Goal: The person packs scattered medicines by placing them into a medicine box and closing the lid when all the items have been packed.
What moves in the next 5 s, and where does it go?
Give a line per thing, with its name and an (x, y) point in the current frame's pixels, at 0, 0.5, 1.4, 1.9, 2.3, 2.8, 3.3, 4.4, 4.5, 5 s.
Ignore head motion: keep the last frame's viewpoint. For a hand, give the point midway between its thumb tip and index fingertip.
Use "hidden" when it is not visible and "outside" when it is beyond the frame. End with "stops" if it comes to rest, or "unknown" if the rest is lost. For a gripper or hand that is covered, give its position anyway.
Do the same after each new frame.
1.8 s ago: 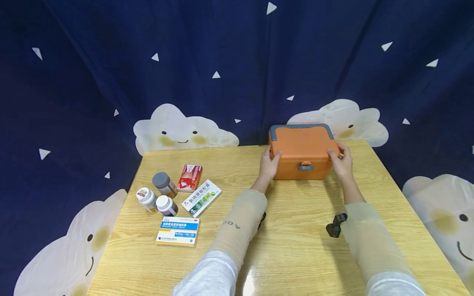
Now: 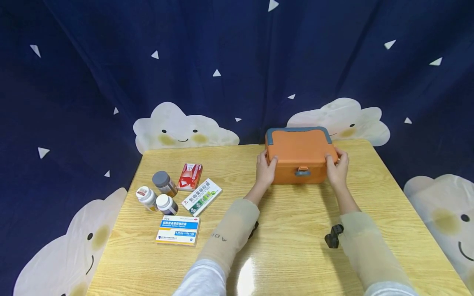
orange plastic medicine box with hinged lid: (300, 155) (299, 157) (295, 161) (292, 163) (289, 165) (285, 168) (280, 171) (270, 180) (269, 181) (267, 184)
left hand: (273, 152) (271, 155) (267, 159) (264, 161) (261, 164) (257, 167) (251, 172) (240, 184) (239, 184) (236, 188)
right hand: (334, 151) (332, 153) (329, 157) (326, 159) (324, 162) (319, 166) (314, 169) (304, 179) (303, 179) (301, 183)

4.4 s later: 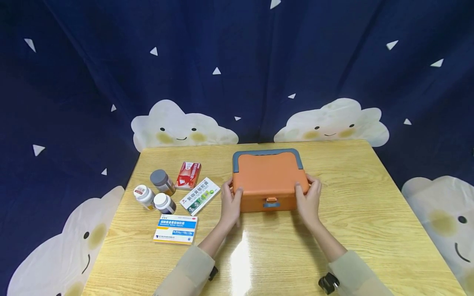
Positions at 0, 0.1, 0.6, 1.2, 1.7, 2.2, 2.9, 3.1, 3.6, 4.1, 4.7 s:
left hand: (239, 183) (238, 184) (235, 188) (233, 190) (232, 190) (233, 188) stops
right hand: (304, 179) (303, 179) (301, 184) (299, 187) (298, 187) (296, 186) (294, 187) (293, 186) (293, 187) (294, 183) (294, 171)

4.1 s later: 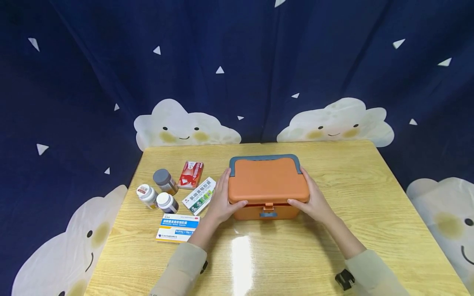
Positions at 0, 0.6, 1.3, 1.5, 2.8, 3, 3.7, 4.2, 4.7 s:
orange plastic medicine box with hinged lid: (267, 187) (268, 186) (267, 185) (267, 185) (267, 178) stops
left hand: (240, 184) (239, 172) (239, 153) (239, 151) (230, 138) (231, 139) (232, 143) (235, 146) (234, 149)
right hand: (297, 183) (297, 171) (299, 153) (302, 149) (305, 136) (302, 138) (300, 140) (294, 144) (293, 149)

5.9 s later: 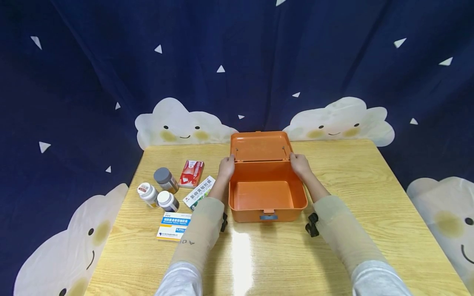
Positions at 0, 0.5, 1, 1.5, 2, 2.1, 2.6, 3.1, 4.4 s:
left hand: (235, 156) (237, 156) (235, 154) (237, 155) (237, 156) (236, 155) (236, 155) (235, 156) (223, 178)
right hand: (294, 158) (295, 157) (293, 157) (296, 154) (297, 169) (297, 171) (300, 178) stops

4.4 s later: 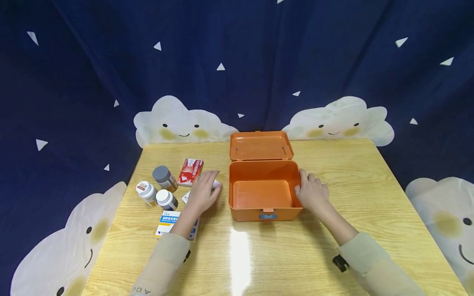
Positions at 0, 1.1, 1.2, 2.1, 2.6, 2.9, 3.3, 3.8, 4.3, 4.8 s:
blue and white medicine carton: (178, 225) (178, 225) (178, 225) (177, 227) (178, 226) (178, 226) (178, 226) (179, 225) (184, 219) (190, 210)
left hand: (222, 177) (198, 214) (198, 215) (195, 224) (193, 227) (192, 227) (192, 226) (194, 226) (199, 218) (205, 207)

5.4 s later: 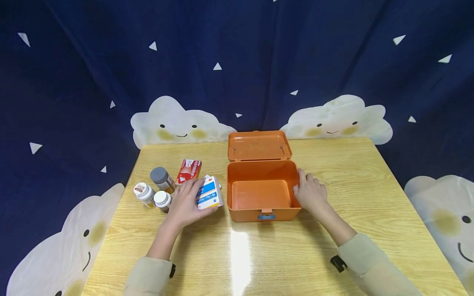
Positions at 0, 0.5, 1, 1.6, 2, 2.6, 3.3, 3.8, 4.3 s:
blue and white medicine carton: (199, 197) (213, 188) (228, 179) (247, 175) (256, 176) (263, 180) (269, 184) (270, 186) (271, 188)
left hand: (212, 193) (226, 185) (243, 178) (263, 175) (271, 177) (278, 181) (284, 184) (285, 186) (286, 189)

